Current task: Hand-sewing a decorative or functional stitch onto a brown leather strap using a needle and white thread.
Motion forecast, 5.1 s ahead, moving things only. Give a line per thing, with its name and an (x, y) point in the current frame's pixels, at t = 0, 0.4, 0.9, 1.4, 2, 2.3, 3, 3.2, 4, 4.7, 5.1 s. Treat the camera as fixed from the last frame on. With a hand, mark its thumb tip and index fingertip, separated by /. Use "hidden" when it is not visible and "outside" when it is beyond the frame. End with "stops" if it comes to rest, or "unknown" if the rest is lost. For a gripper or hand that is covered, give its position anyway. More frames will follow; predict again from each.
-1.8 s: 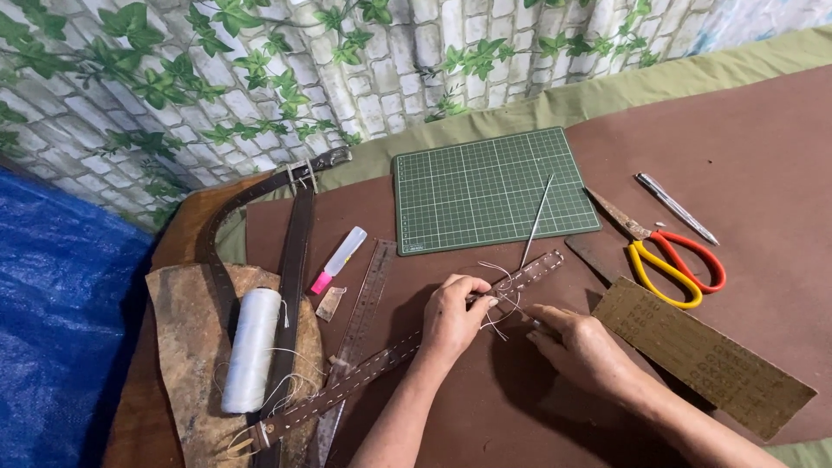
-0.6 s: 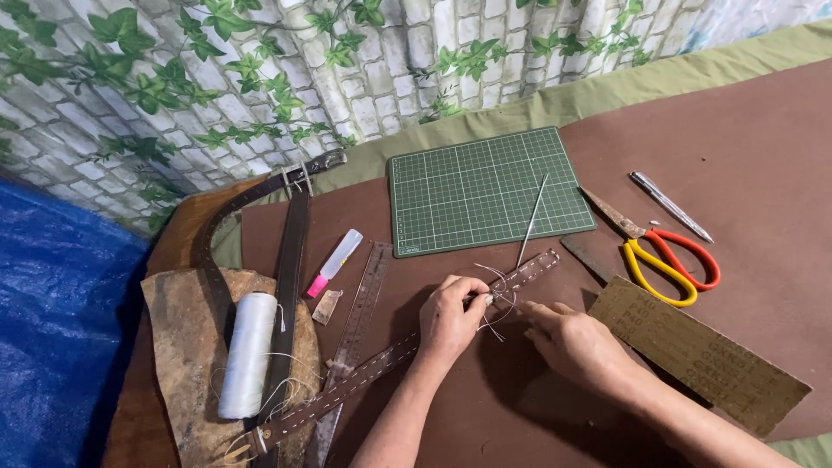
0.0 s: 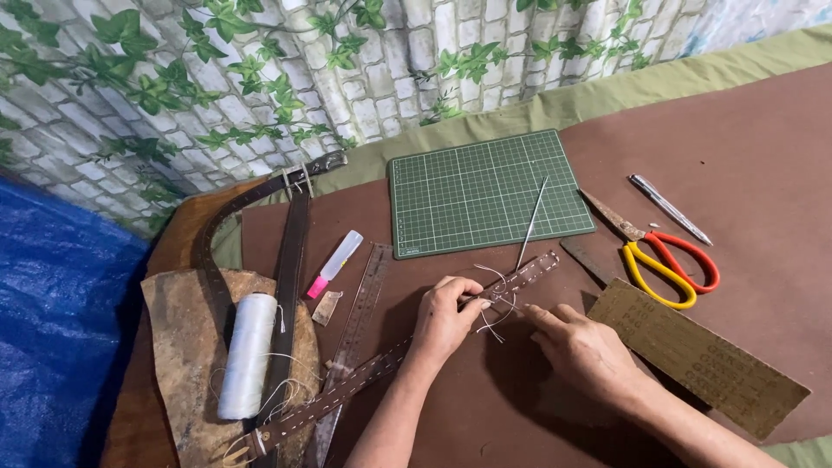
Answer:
brown stitched leather strap: (402, 351) (402, 351) (402, 351) (402, 351) (401, 353) (399, 353) (394, 360) (391, 365) (412, 360) (430, 359) (421, 357)
wooden-handled stitching awl: (532, 317) (530, 317) (527, 315) (529, 323) (530, 322) (521, 319) (525, 325) (527, 328) (535, 330) stops
left hand: (486, 302)/(479, 295) (485, 301)/(482, 294) (485, 300)/(483, 296) (484, 302)/(484, 298) (482, 303)/(483, 299) (484, 303)/(484, 304) (462, 285)/(473, 275) (461, 289)/(484, 274) (472, 288)/(476, 291) (480, 296)/(486, 296) (481, 296)/(485, 296)
right hand: (539, 339)/(525, 305) (536, 338)/(522, 307) (532, 337)/(520, 307) (524, 337)/(515, 309) (517, 330)/(507, 314) (524, 340)/(515, 315) (523, 336)/(511, 316) (523, 339)/(513, 318) (526, 336)/(518, 312) stops

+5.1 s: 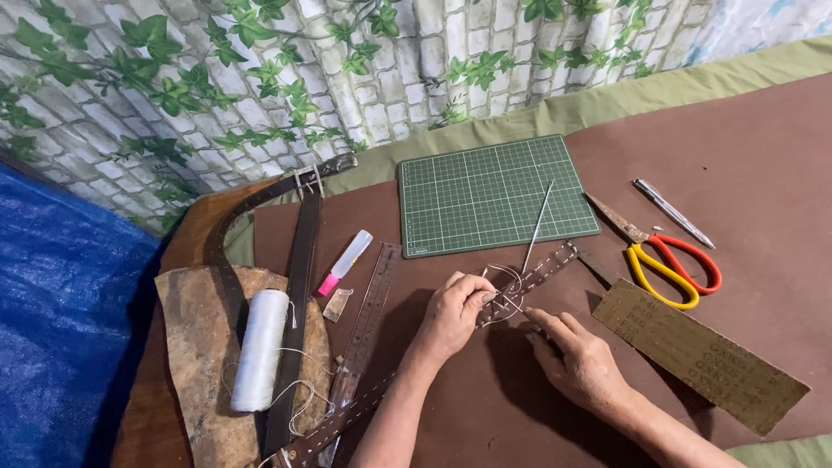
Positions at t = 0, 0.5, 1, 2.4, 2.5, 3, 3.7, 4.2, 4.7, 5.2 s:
brown stitched leather strap: (429, 351) (429, 354) (426, 357) (418, 364) (417, 365) (418, 371) (418, 367) stops
wooden-handled stitching awl: (541, 330) (539, 330) (538, 332) (536, 327) (537, 327) (542, 334) (560, 323) (523, 304) (523, 305) (538, 305)
left hand: (488, 292)/(492, 293) (493, 289)/(500, 288) (486, 284)/(496, 280) (494, 300)/(493, 300) (495, 297)/(495, 299) (483, 291)/(482, 291) (488, 296)/(487, 276) stops
right hand: (536, 338)/(530, 311) (536, 340)/(527, 313) (534, 340)/(526, 316) (532, 339)/(528, 309) (534, 338)/(529, 309) (540, 348)/(535, 319) (546, 338)/(553, 306) (503, 306)/(502, 298) (492, 308)/(501, 294) (504, 305)/(511, 297)

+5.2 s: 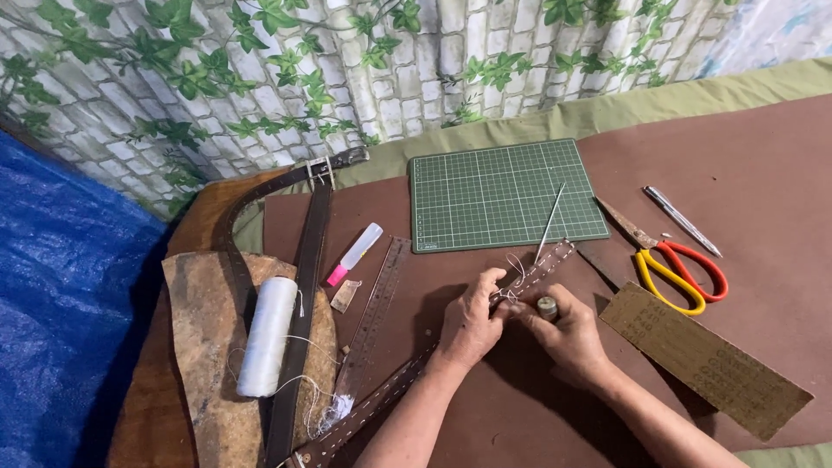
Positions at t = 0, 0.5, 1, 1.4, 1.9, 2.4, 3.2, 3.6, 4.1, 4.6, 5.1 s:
wooden-handled stitching awl: (547, 307) (539, 307) (536, 302) (550, 307) (553, 305) (558, 316) (498, 385) (498, 385) (513, 345) (548, 322) (549, 329)
white sewing thread: (514, 289) (517, 281) (523, 280) (519, 289) (520, 287) (517, 303) (504, 323) (499, 324) (494, 324) (491, 320) (500, 319)
left hand: (505, 306)/(502, 274) (504, 306)/(501, 273) (504, 315)/(515, 277) (517, 310)/(511, 272) (508, 311)/(506, 277) (513, 312)/(505, 276) (519, 307)/(501, 296) (512, 304)/(509, 302) (501, 294)/(502, 296) (496, 291)/(496, 293) (498, 299)/(499, 279)
right hand: (513, 305)/(521, 297) (515, 318)/(512, 302) (518, 307)/(523, 302) (525, 311)/(528, 301) (524, 308)/(526, 304) (521, 323)/(532, 318) (497, 382)/(485, 378) (498, 382)/(484, 376) (500, 363)/(510, 319) (537, 328)/(539, 318) (540, 337)/(547, 338)

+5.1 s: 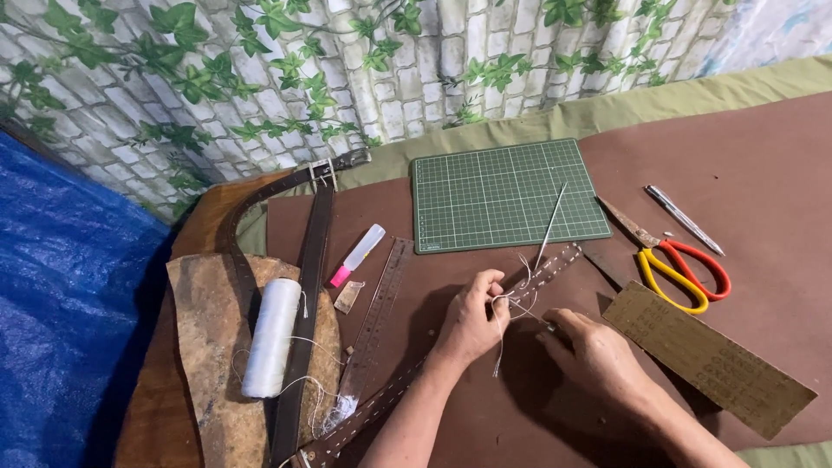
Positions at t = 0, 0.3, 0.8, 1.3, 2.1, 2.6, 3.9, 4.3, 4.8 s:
brown stitched leather strap: (421, 367) (425, 363) (433, 378) (507, 268) (476, 274) (497, 276) (515, 281) (519, 283) (522, 286)
wooden-handled stitching awl: (553, 329) (583, 310) (575, 321) (603, 352) (585, 348) (586, 366) (574, 374) stops
white sewing thread: (503, 320) (516, 323) (540, 338) (545, 341) (520, 344) (535, 356) (527, 358) stops
left hand: (501, 300)/(502, 280) (513, 311)/(507, 294) (524, 346)/(533, 331) (529, 293)/(518, 300) (514, 338)/(526, 334) (532, 353)/(546, 352) (526, 353)/(541, 366) (528, 356)/(542, 369) (529, 357)/(549, 336)
right hand: (543, 337)/(550, 338) (575, 326)/(577, 305) (578, 330)/(573, 326) (566, 357)/(571, 343) (586, 353)/(573, 344) (581, 382)/(576, 360) (565, 385)/(562, 365) stops

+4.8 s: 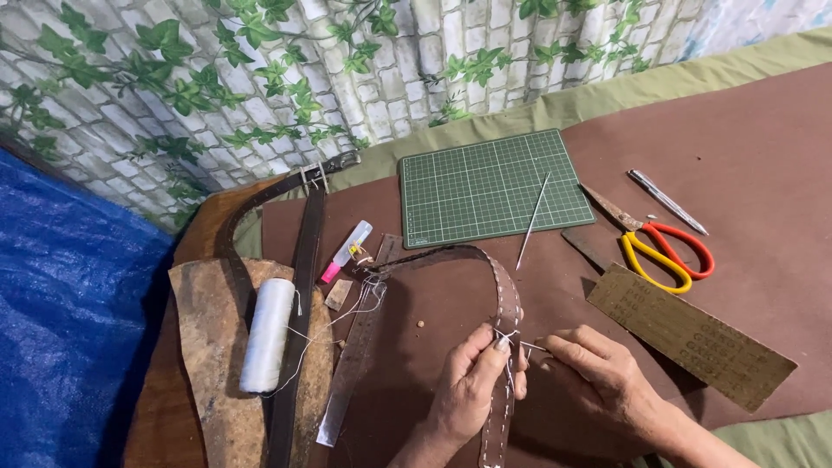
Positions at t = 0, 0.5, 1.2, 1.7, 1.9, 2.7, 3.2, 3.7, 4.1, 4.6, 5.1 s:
brown stitched leather strap: (499, 273) (499, 272) (492, 267) (475, 255) (480, 256) (486, 260) (491, 264) (495, 268) (499, 269) (499, 269) (477, 260)
wooden-handled stitching awl: (555, 354) (554, 354) (549, 343) (539, 335) (543, 337) (544, 341) (547, 341) (546, 343) (548, 353) (548, 355) (541, 349)
white sewing thread: (508, 344) (507, 342) (504, 338) (501, 329) (505, 328) (506, 333) (508, 334) (510, 338) (509, 337) (508, 338) (505, 328)
left hand: (506, 341)/(528, 320) (505, 341)/(529, 318) (503, 336)/(515, 345) (499, 334)/(500, 315) (512, 341)/(503, 317) (511, 344)/(507, 317) (514, 344)/(511, 316) (516, 349)/(513, 319) (516, 350)/(514, 319) (517, 348)/(517, 318) (519, 347)/(502, 305)
right hand: (548, 364)/(543, 346) (546, 362)/(543, 344) (542, 353)/(540, 330) (538, 347)/(531, 325) (541, 351)/(533, 329) (543, 352)/(533, 330) (541, 353)/(536, 330) (540, 354)/(538, 328) (542, 363)/(536, 344) (535, 363)/(532, 357) (537, 356)/(523, 361)

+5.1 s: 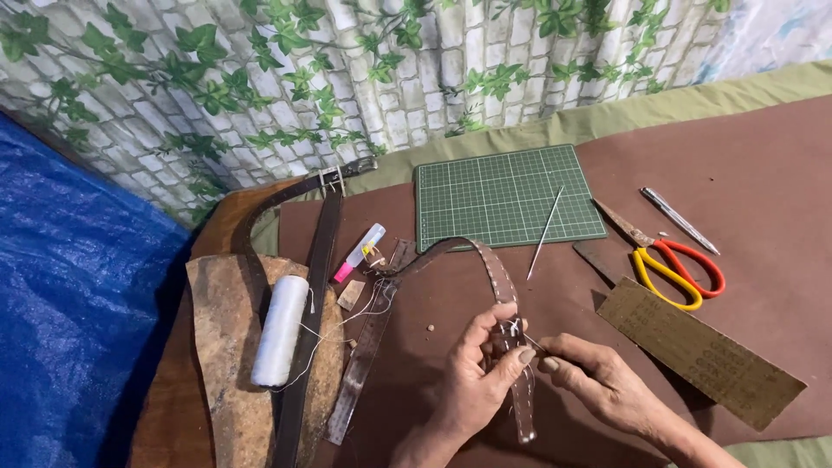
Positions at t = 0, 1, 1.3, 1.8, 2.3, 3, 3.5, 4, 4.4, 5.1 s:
brown stitched leather strap: (493, 265) (505, 275) (507, 276) (515, 286) (512, 283) (512, 282) (511, 283) (512, 282) (512, 282) (503, 290)
wooden-handled stitching awl: (551, 356) (560, 352) (560, 367) (541, 364) (543, 361) (539, 382) (538, 382) (539, 386) (539, 379) (546, 383)
white sewing thread: (517, 333) (508, 348) (508, 348) (517, 355) (516, 350) (522, 351) (521, 346) (527, 337) (531, 336) (514, 362)
left hand: (530, 352)/(515, 310) (514, 353)/(513, 309) (513, 354)/(515, 310) (526, 366)/(533, 320) (519, 358)/(482, 286) (523, 360)/(501, 293) (517, 363)/(498, 293) (523, 363)/(499, 293) (525, 365)/(506, 294) (507, 372)/(519, 339)
right hand: (547, 363)/(532, 367) (553, 367)/(554, 342) (550, 383)/(539, 360) (533, 383)/(533, 355) (548, 382)/(530, 340) (554, 362)/(553, 345) (539, 352)/(525, 338) (538, 331)/(538, 345) (550, 330)/(540, 334) (539, 393)/(521, 370)

